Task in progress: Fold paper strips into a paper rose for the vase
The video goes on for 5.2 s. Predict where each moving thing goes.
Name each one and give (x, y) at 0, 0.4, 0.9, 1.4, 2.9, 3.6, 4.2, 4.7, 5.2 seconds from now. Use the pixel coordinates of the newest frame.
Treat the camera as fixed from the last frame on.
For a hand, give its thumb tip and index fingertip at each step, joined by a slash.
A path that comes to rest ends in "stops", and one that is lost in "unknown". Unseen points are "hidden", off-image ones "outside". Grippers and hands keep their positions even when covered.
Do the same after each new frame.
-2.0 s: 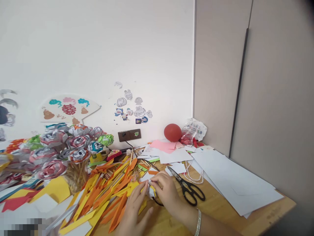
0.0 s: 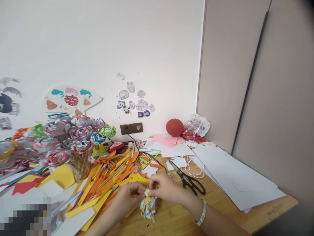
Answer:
white and yellow paper rose: (148, 205) (150, 206) (150, 206) (151, 207) (150, 201) (147, 200) (145, 194) (146, 205) (145, 205)
left hand: (146, 194)/(148, 197) (145, 195)/(148, 199) (146, 197)/(149, 201) (150, 196)/(149, 200) (149, 188)/(144, 192) (148, 187)/(144, 190) (145, 184)/(141, 186) (148, 192)/(144, 192) (149, 194)/(144, 194)
right hand: (148, 196)/(151, 193) (149, 197)/(150, 193) (150, 196)/(151, 194) (151, 197)/(150, 195) (150, 191)/(146, 194) (151, 195)/(145, 195) (148, 193)/(142, 189) (147, 195)/(143, 195) (149, 196)/(145, 198)

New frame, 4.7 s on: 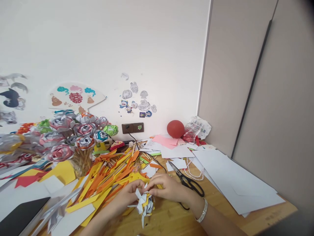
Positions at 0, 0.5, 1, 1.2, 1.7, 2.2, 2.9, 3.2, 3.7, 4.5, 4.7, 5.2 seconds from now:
white and yellow paper rose: (145, 204) (145, 204) (144, 193) (143, 191) (144, 191) (143, 192) (144, 189) (144, 184) (142, 183) (151, 185) (154, 185) (148, 180)
left hand: (148, 191)/(144, 191) (149, 193)/(143, 193) (145, 185)/(139, 186) (145, 185)/(139, 186) (145, 184)/(140, 185) (145, 183)/(140, 185) (143, 178)/(139, 182) (140, 177)/(138, 180) (138, 175)/(138, 179) (149, 189)/(147, 178) (150, 188)/(148, 176) (143, 180)/(142, 182)
right hand: (147, 194)/(143, 194) (149, 194)/(145, 197) (144, 219)/(140, 184) (143, 212)/(141, 182) (141, 205)/(142, 184) (141, 205)/(140, 184) (142, 204)/(141, 182) (142, 201)/(142, 174) (150, 181)/(150, 165) (156, 174)/(151, 173) (159, 173)/(155, 169) (153, 171)/(153, 169)

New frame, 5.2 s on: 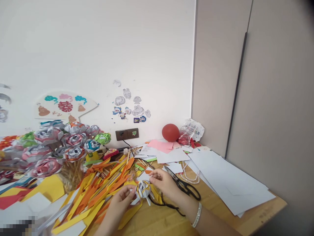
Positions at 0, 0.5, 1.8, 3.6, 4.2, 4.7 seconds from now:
white and yellow paper rose: (143, 189) (139, 188) (136, 195) (129, 191) (138, 197) (138, 197)
left hand: (138, 189)/(137, 191) (134, 186)/(135, 188) (139, 201)/(139, 188) (131, 187)/(133, 184) (141, 200)/(141, 190) (139, 198)/(139, 188)
right hand: (148, 179)/(149, 176) (144, 192)/(147, 178) (144, 200)/(137, 181) (157, 185)/(158, 186) (147, 183)/(145, 184) (144, 191)/(141, 193)

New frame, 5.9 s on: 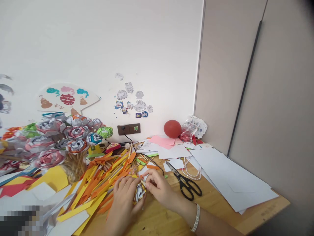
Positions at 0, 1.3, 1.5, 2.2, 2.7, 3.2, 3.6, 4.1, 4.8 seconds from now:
white and yellow paper rose: (140, 191) (141, 192) (140, 192) (140, 193) (140, 192) (140, 192) (141, 190) (138, 185) (133, 184)
thin wooden stick: (146, 181) hidden hidden (148, 183) (148, 187) (146, 189) (149, 181) (155, 174) (151, 179)
left hand: (140, 192)/(143, 181) (141, 189)/(141, 184) (140, 189)/(141, 184) (140, 189)/(141, 182) (140, 189)/(141, 183) (140, 189)/(141, 183) (140, 190)/(142, 182) (138, 187)/(137, 174) (138, 187)/(135, 175)
right hand: (145, 184)/(143, 178) (148, 185)/(144, 191) (146, 186)/(144, 191) (146, 184)/(145, 182) (145, 185)/(143, 186) (148, 186)/(142, 186) (150, 181)/(145, 180) (151, 171)/(157, 179) (148, 179)/(148, 182)

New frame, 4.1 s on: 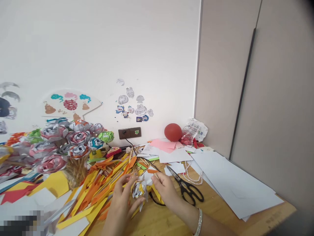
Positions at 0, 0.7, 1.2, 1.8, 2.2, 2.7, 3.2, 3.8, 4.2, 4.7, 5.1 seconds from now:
white and yellow paper rose: (139, 190) (134, 189) (139, 195) (140, 196) (140, 195) (140, 195) (140, 195) (139, 197) (139, 197) (141, 198) (141, 200)
thin wooden stick: (156, 179) (152, 184) (152, 186) (152, 186) (150, 190) (146, 187) hidden hidden hidden hidden hidden
left hand: (138, 193)/(137, 179) (139, 192)/(135, 180) (140, 199)/(142, 183) (137, 201)/(142, 185) (136, 200)/(142, 184) (135, 200)/(142, 184) (137, 200)/(142, 185) (137, 202)/(141, 187) (137, 200)/(140, 186) (139, 201)/(142, 187) (141, 203)/(144, 189)
right hand: (152, 176)/(158, 184) (149, 184)/(148, 187) (145, 190)/(146, 188) (147, 187)/(147, 191) (148, 191)/(146, 189) (149, 189)/(147, 191) (150, 187)/(148, 195) (149, 190)/(144, 194) (148, 190)/(143, 193) (149, 189)/(146, 192) (149, 188)/(146, 193)

